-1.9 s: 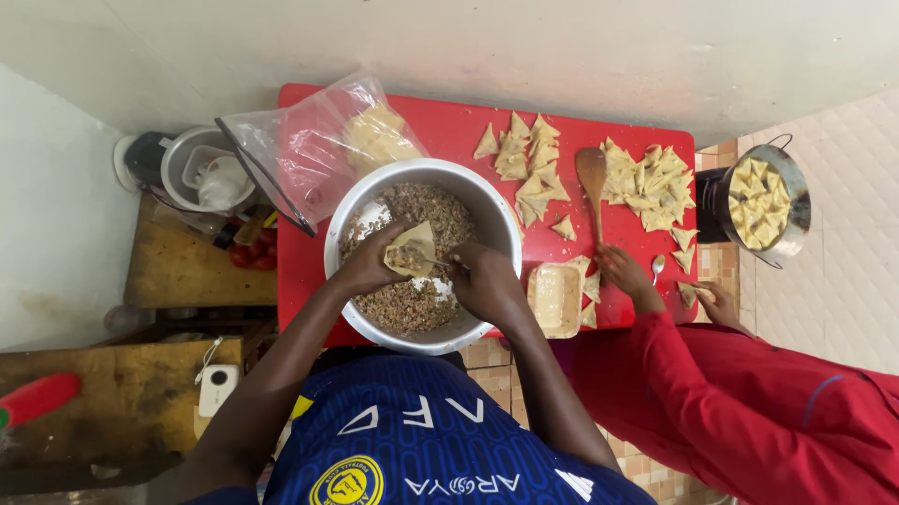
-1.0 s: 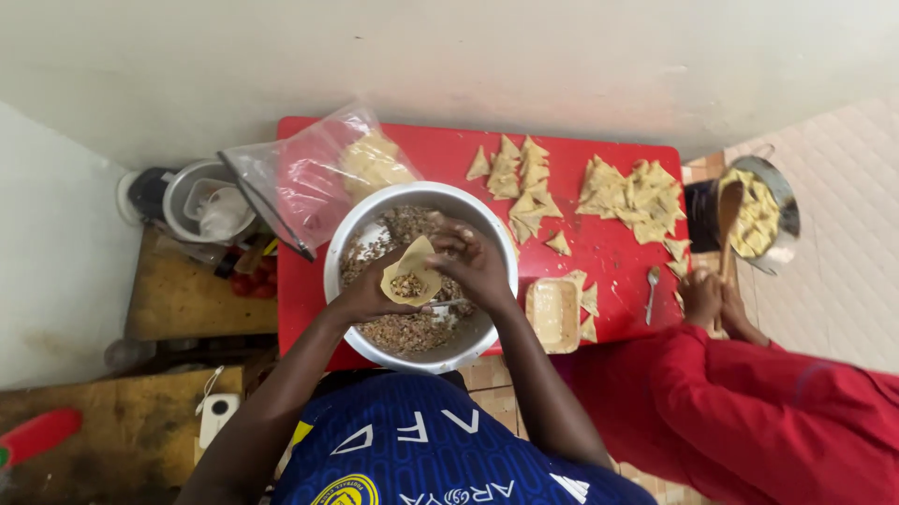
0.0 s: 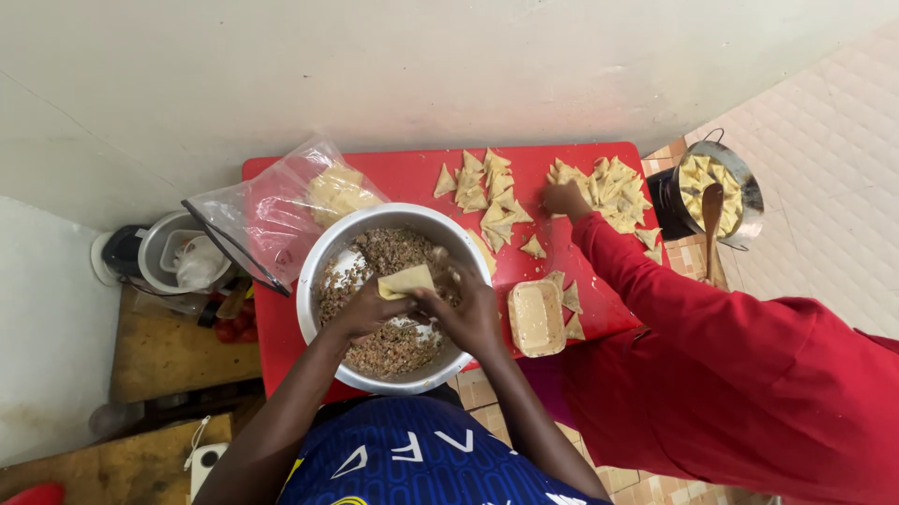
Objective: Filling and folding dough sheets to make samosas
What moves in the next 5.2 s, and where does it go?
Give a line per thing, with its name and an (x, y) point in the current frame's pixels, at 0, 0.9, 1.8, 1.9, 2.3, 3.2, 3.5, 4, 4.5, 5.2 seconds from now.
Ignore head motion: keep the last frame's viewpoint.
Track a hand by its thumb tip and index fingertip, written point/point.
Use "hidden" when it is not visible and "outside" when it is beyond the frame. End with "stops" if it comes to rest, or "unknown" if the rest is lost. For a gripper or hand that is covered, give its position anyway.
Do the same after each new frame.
samosa dough wrapper: (406, 282) (456, 289) (478, 294) (483, 293) (463, 273) (514, 200) hidden hidden hidden hidden
left hand: (421, 309)/(426, 293) (453, 293)/(453, 280) (480, 305)/(483, 271) (488, 312)/(491, 273) (460, 266)/(458, 253) (526, 210)/(519, 195) (499, 238)/(490, 228) (479, 293)/(482, 289) (473, 303)/(467, 272) (435, 271)/(428, 269)
right hand: (414, 300)/(434, 288) (531, 351)/(537, 336) (540, 303)/(558, 298) (517, 315)/(534, 289) (465, 302)/(491, 302) (510, 313)/(507, 303) (486, 327)/(486, 310) (503, 297)/(505, 293) (512, 284)/(517, 270) (443, 277)/(452, 254)

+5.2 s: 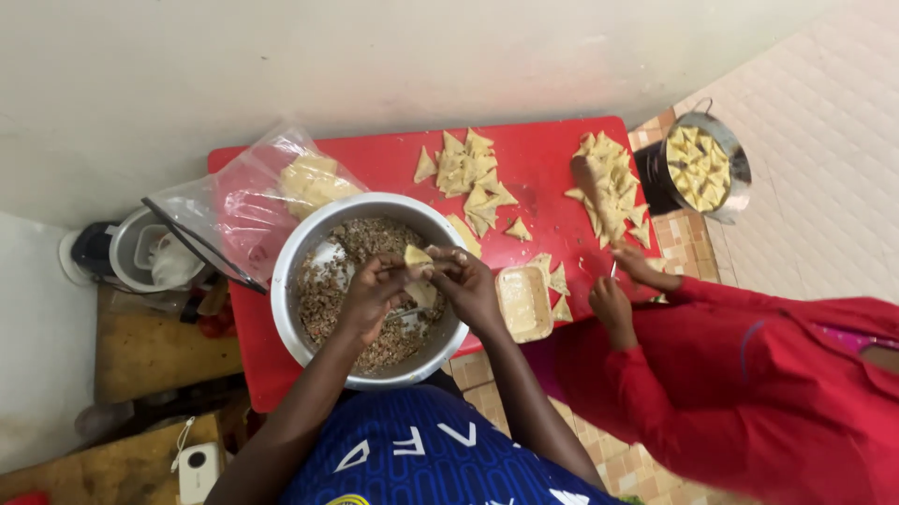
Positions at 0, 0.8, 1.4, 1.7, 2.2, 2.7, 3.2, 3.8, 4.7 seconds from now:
samosa dough wrapper: (419, 272) (399, 296) (341, 283) (357, 293) (369, 289) (384, 267) (378, 286) (370, 272) (367, 287)
left hand: (413, 267)/(406, 265) (417, 359)/(402, 259) (376, 332)/(368, 263) (376, 339)/(374, 267) (373, 323)/(377, 272) (402, 255)/(388, 242) (400, 301)/(395, 268) (383, 292)/(373, 236) (377, 321)/(361, 260)
right hand: (422, 274)/(430, 248) (399, 248)/(401, 233) (397, 330)/(400, 320) (395, 257)/(384, 229) (388, 264)/(387, 243) (387, 256)/(382, 241) (365, 237)/(372, 212) (383, 255)/(385, 233) (375, 231)/(370, 227)

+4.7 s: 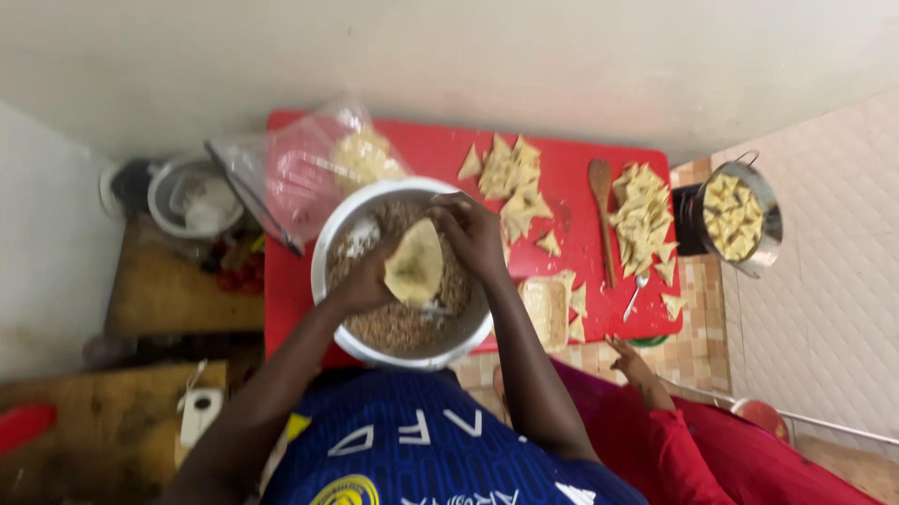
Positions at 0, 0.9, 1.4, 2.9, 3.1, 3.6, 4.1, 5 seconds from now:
samosa dough wrapper: (414, 264) (351, 245) (369, 246) (422, 268) (422, 251) (425, 251) (440, 257) (480, 280)
metal filling spoon: (434, 310) (412, 290) (405, 298) hidden (386, 314) stops
left hand: (415, 299)/(410, 237) (363, 287)/(355, 207) (362, 288)/(357, 213) (429, 303)/(427, 263) (428, 284)/(425, 265) (438, 285)/(436, 265) (450, 276)/(453, 266) (484, 280)/(484, 270)
right hand: (435, 210)/(431, 205) (421, 311)/(425, 301) (416, 308)/(416, 301) (448, 243)/(459, 224) (456, 280)/(446, 265) (444, 296)/(437, 247) (452, 264)/(482, 232) (534, 309)/(548, 298)

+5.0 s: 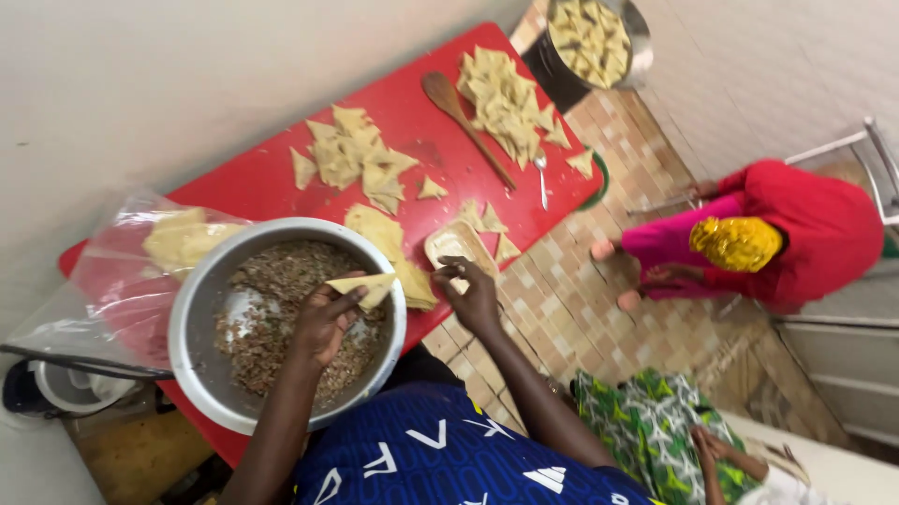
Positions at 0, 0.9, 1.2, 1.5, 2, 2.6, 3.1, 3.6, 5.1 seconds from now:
samosa dough wrapper: (365, 289) (340, 304) (378, 309) (345, 302) (406, 277) (373, 163) hidden hidden hidden
samosa dough wrapper: hidden hidden hidden hidden hidden hidden hidden (417, 279) (337, 294)
left hand: (366, 288)/(366, 275) (343, 306)/(344, 277) (382, 319)/(375, 284) (347, 297)/(351, 295) (419, 286)/(417, 271) (388, 162)/(377, 157) (336, 241)/(330, 234) (386, 288)/(387, 277) (336, 305)/(328, 265)
right hand: (432, 280)/(439, 261) (441, 275)/(467, 252) (403, 326)/(414, 294) (332, 339)/(344, 321) (406, 289)/(430, 261) (457, 264)/(452, 242) (427, 287)/(419, 270) (421, 263)/(417, 249) (339, 281)/(341, 251)

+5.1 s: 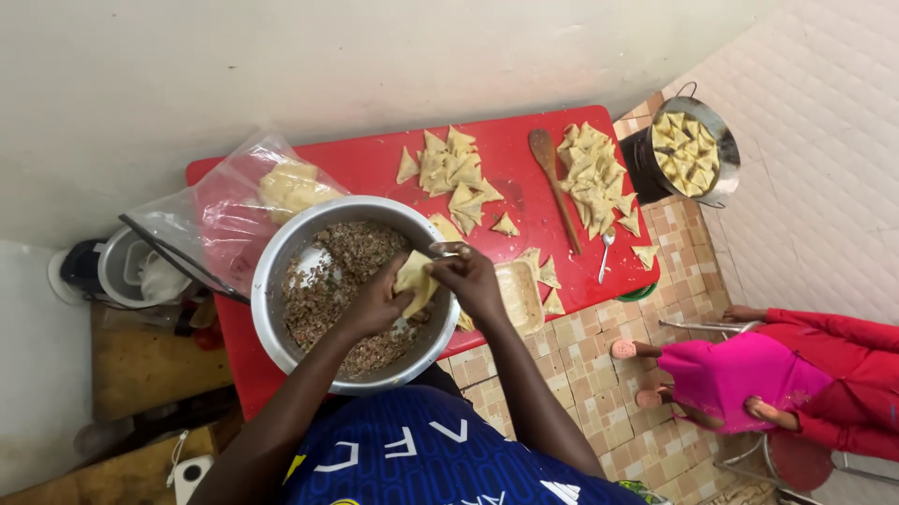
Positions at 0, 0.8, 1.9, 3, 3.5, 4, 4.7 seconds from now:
samosa dough wrapper: (414, 282) (380, 294) (274, 295) (347, 303) (333, 281) (347, 287) (416, 279)
left hand: (407, 291)/(414, 254) (385, 326)/(378, 266) (309, 318)/(287, 273) (347, 344)/(347, 289) (361, 312)/(356, 289) (375, 299)/(377, 290) (425, 280)/(431, 266)
right hand: (426, 270)/(435, 246) (392, 262)/(407, 251) (374, 326)/(374, 319) (351, 301)/(368, 264) (378, 313)/(365, 287) (358, 291)/(358, 272) (422, 289)/(431, 262)

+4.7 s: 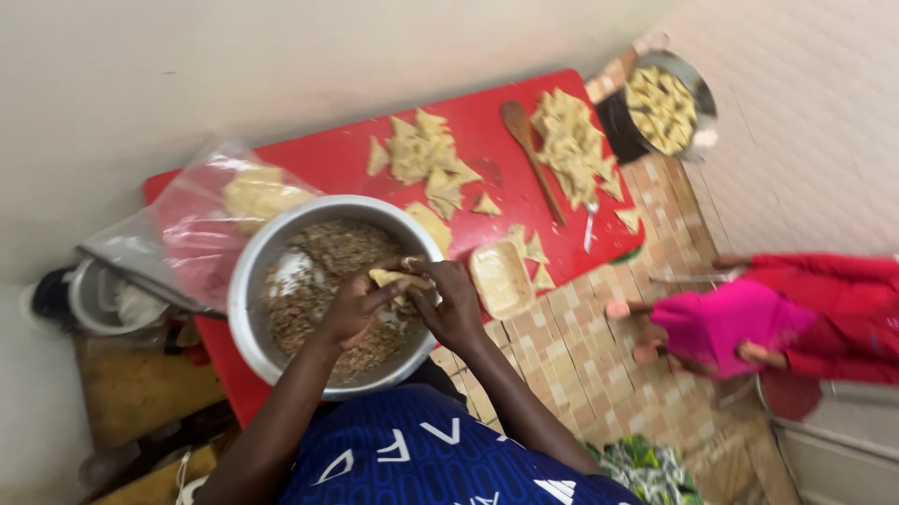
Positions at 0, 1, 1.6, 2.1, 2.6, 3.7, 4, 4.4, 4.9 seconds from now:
samosa dough wrapper: (398, 279) (417, 279) (411, 266) (467, 274) (433, 163) hidden hidden hidden hidden
samosa dough wrapper: hidden hidden hidden hidden hidden (414, 292) (382, 321) (349, 347) (271, 346)
left hand: (407, 279)/(412, 263) (418, 286)/(420, 261) (412, 267)/(412, 251) (471, 285)/(471, 268) (451, 172)/(426, 160) (403, 300)/(401, 270) (377, 318)/(375, 258) (365, 395)/(352, 307) (291, 375)/(265, 326)
right hand: (404, 289)/(410, 260) (490, 300)/(512, 291) (415, 299)/(429, 299) (473, 289)/(493, 270) (488, 293)/(489, 281) (430, 276)/(438, 257) (394, 307)/(396, 297) (325, 286)/(325, 273) (347, 322)/(352, 320)

